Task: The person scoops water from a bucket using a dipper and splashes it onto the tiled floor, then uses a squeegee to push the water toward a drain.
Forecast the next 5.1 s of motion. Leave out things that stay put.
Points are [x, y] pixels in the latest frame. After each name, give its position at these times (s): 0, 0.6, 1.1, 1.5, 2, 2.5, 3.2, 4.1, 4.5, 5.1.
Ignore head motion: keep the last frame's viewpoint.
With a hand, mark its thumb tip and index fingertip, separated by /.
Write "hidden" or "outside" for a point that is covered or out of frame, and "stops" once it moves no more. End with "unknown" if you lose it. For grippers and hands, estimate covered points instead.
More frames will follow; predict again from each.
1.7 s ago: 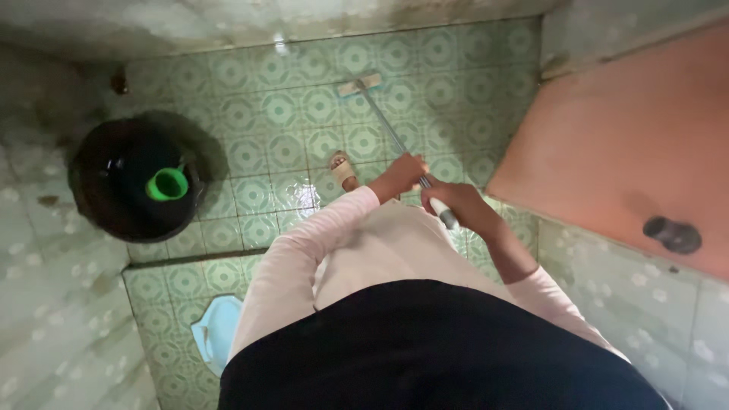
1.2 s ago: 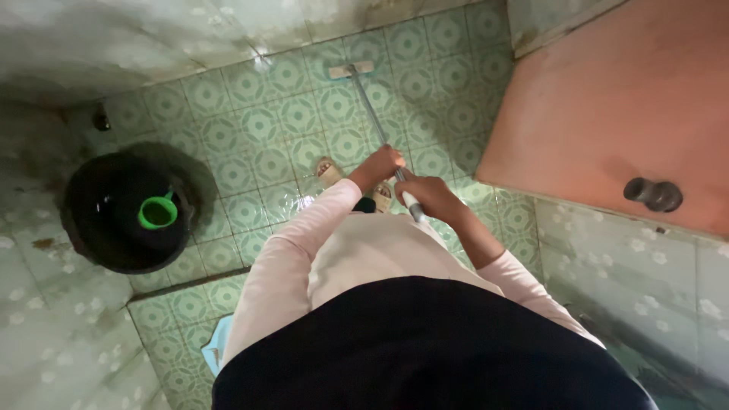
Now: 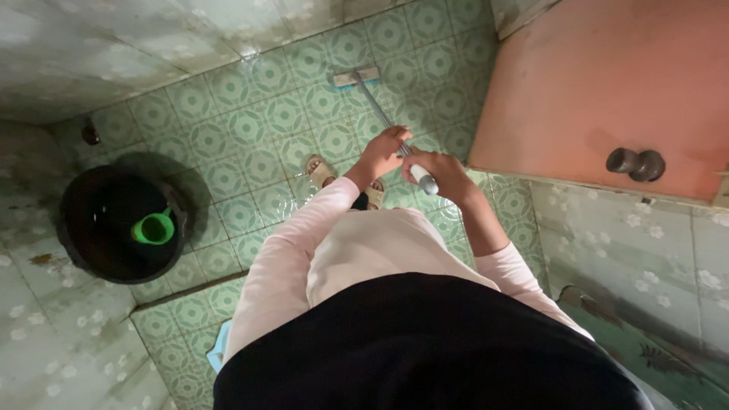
long-handled floor scrub brush: [383, 117] [391, 113] [400, 105] [397, 89] [409, 82] [416, 80] [396, 67] [351, 92] [355, 101] [342, 95]
left hand: [399, 153]/[405, 136] [406, 153]/[412, 138] [416, 156]/[425, 138] [417, 140]/[417, 139] [423, 133]/[425, 129] [420, 131]/[420, 129] [394, 116]/[395, 114] [376, 145]/[379, 137] [377, 146]/[378, 142] [365, 143]/[366, 138]
right hand: [413, 178]/[408, 173] [414, 183]/[412, 152] [430, 181]/[418, 158] [423, 174]/[408, 149] [429, 161]/[416, 140] [427, 162]/[412, 141] [390, 149]/[378, 134] [386, 175]/[375, 171] [385, 175]/[375, 170] [375, 174]/[363, 168]

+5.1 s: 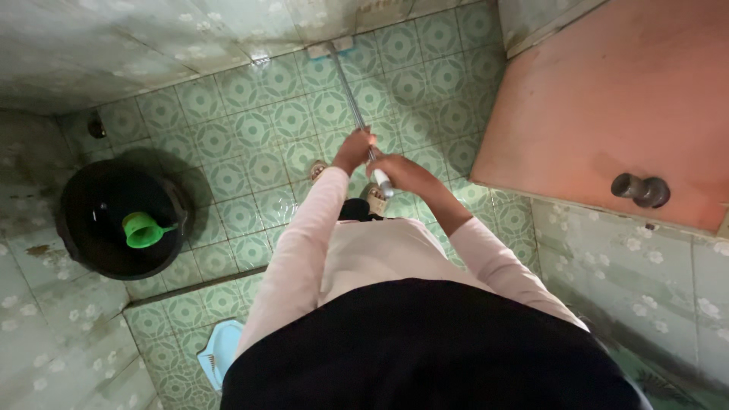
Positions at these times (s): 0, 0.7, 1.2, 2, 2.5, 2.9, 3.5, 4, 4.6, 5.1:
long-handled floor scrub brush: [352, 104] [345, 112] [333, 112] [334, 148] [388, 146] [422, 122] [454, 117] [440, 106] [433, 90] [442, 98]
left hand: [372, 151]/[373, 147] [369, 150]/[367, 148] [359, 150]/[357, 149] [364, 187]/[359, 186] [397, 183]/[395, 178] [426, 167]/[417, 162] [444, 164]/[440, 161] [436, 149]/[437, 142] [439, 118]/[443, 132] [462, 129]/[460, 139]
right hand: [381, 184]/[370, 178] [378, 181]/[370, 177] [364, 184]/[356, 181] [372, 223]/[364, 222] [408, 216]/[398, 208] [429, 199]/[421, 189] [430, 190]/[425, 179] [431, 177]/[426, 165] [424, 167]/[418, 146] [453, 162]/[435, 162]

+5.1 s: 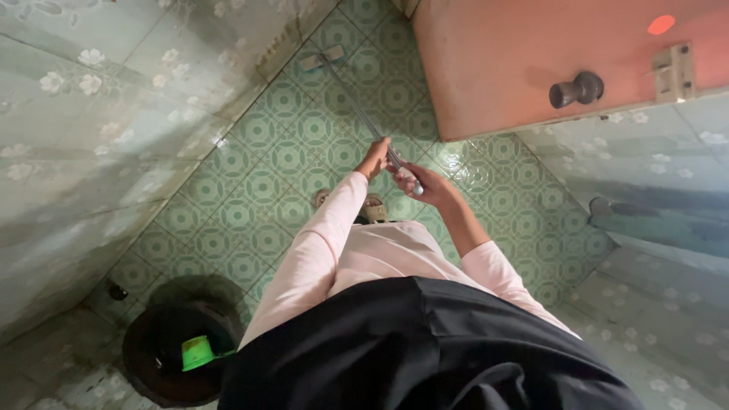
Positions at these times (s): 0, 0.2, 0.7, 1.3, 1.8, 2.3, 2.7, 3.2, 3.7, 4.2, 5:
long-handled floor scrub brush: [362, 115] [358, 113] [365, 95] [386, 107] [371, 133] [407, 138] [412, 109] [416, 149] [419, 136] [426, 122] [431, 143]
left hand: [396, 129]/[400, 137] [397, 128]/[397, 141] [419, 105]/[420, 121] [418, 138]/[408, 141] [412, 160]/[381, 151] [435, 176]/[411, 155] [429, 144]/[424, 139] [422, 168]/[421, 168] [415, 160]/[413, 149] [418, 151]/[424, 150] [430, 173]/[423, 164]
right hand: [405, 161]/[391, 170] [401, 163]/[394, 166] [430, 137]/[425, 142] [425, 166]/[420, 174] [422, 192]/[415, 198] [445, 209]/[438, 203] [435, 171]/[428, 179] [435, 205]/[424, 206] [426, 175]/[420, 177] [423, 156]/[420, 161] [435, 192]/[430, 196]

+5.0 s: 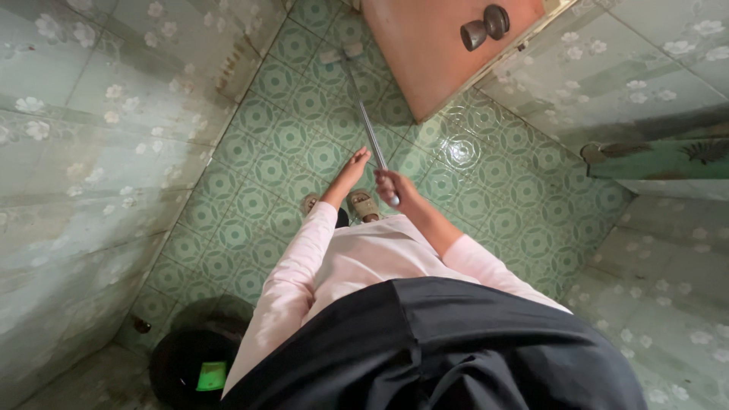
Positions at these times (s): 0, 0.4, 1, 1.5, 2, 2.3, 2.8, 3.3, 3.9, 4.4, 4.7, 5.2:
long-handled floor scrub brush: [364, 118] [361, 89] [356, 97] [387, 140] [424, 149] [422, 136] [430, 156] [370, 140] [317, 147] [256, 179] [241, 216] [209, 254]
left hand: [370, 148]/[367, 142] [365, 153]/[361, 145] [382, 155]/[374, 145] [383, 179]/[381, 160] [384, 173]/[387, 150] [382, 174]/[384, 153] [386, 173]/[388, 153] [389, 174]/[395, 143] [359, 160]/[351, 150] [308, 161]/[303, 155] [281, 189]/[274, 184] [240, 213]/[242, 213]
right hand: [381, 167]/[377, 172] [379, 133]/[377, 132] [368, 140]/[367, 137] [424, 192]/[421, 182] [477, 204]/[470, 196] [471, 186]/[466, 177] [504, 214]/[496, 195] [434, 175]/[427, 165] [382, 167]/[379, 159] [327, 172]/[318, 164] [282, 187]/[271, 186] [245, 215]/[230, 216]

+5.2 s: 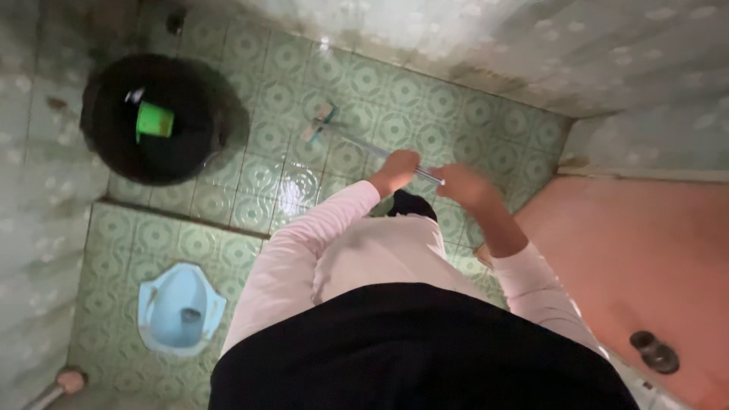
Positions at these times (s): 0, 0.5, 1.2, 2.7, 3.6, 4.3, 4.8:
long-handled floor scrub brush: [370, 148] [348, 141] [342, 153] [303, 217] [396, 251] [466, 314] [474, 333]
left hand: [415, 165]/[415, 166] [389, 152]/[387, 149] [397, 160]/[388, 149] [362, 216]/[360, 211] [432, 292]/[427, 287] [471, 360]/[470, 358] [460, 386]/[462, 389]
right hand: [441, 192]/[431, 172] [411, 168]/[408, 161] [418, 172]/[413, 166] [368, 242]/[371, 241] [453, 327]/[449, 310] [491, 400]/[490, 382] outside

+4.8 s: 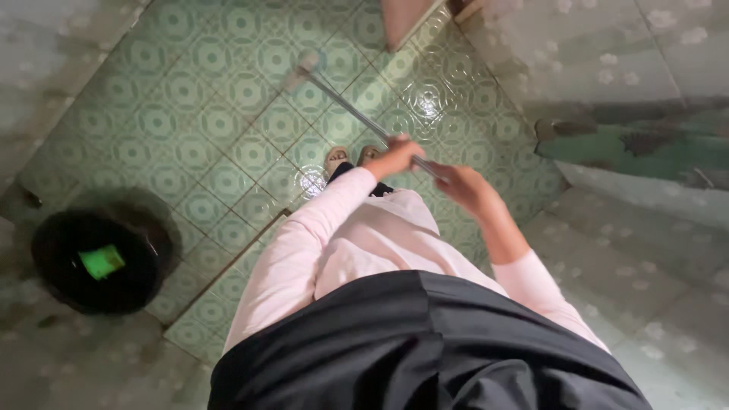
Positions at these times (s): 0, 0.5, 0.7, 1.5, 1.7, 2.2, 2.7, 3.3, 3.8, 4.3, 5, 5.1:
long-handled floor scrub brush: [362, 118] [339, 102] [360, 116] [411, 130] [402, 103] [444, 85] [473, 92] [467, 72] [469, 78] [452, 67] [436, 73] [443, 86]
left hand: [423, 165]/[425, 165] [386, 167]/[396, 163] [398, 178]/[411, 173] [449, 180]/[460, 183] [443, 147]/[455, 141] [471, 121]/[474, 113] [499, 133]/[502, 128] [494, 114]/[499, 95] [501, 130]/[508, 110] [491, 121]/[499, 113] [479, 114]/[482, 107] [489, 135]/[497, 130]
right hand: [440, 184]/[429, 166] [399, 188]/[397, 167] [415, 202]/[413, 183] [488, 204]/[481, 183] [477, 169]/[470, 152] [511, 151]/[502, 132] [551, 156]/[543, 138] [529, 147]/[522, 128] [530, 144]/[523, 130] [515, 145]/[508, 131] [497, 147]/[489, 125] [517, 164]/[508, 138]

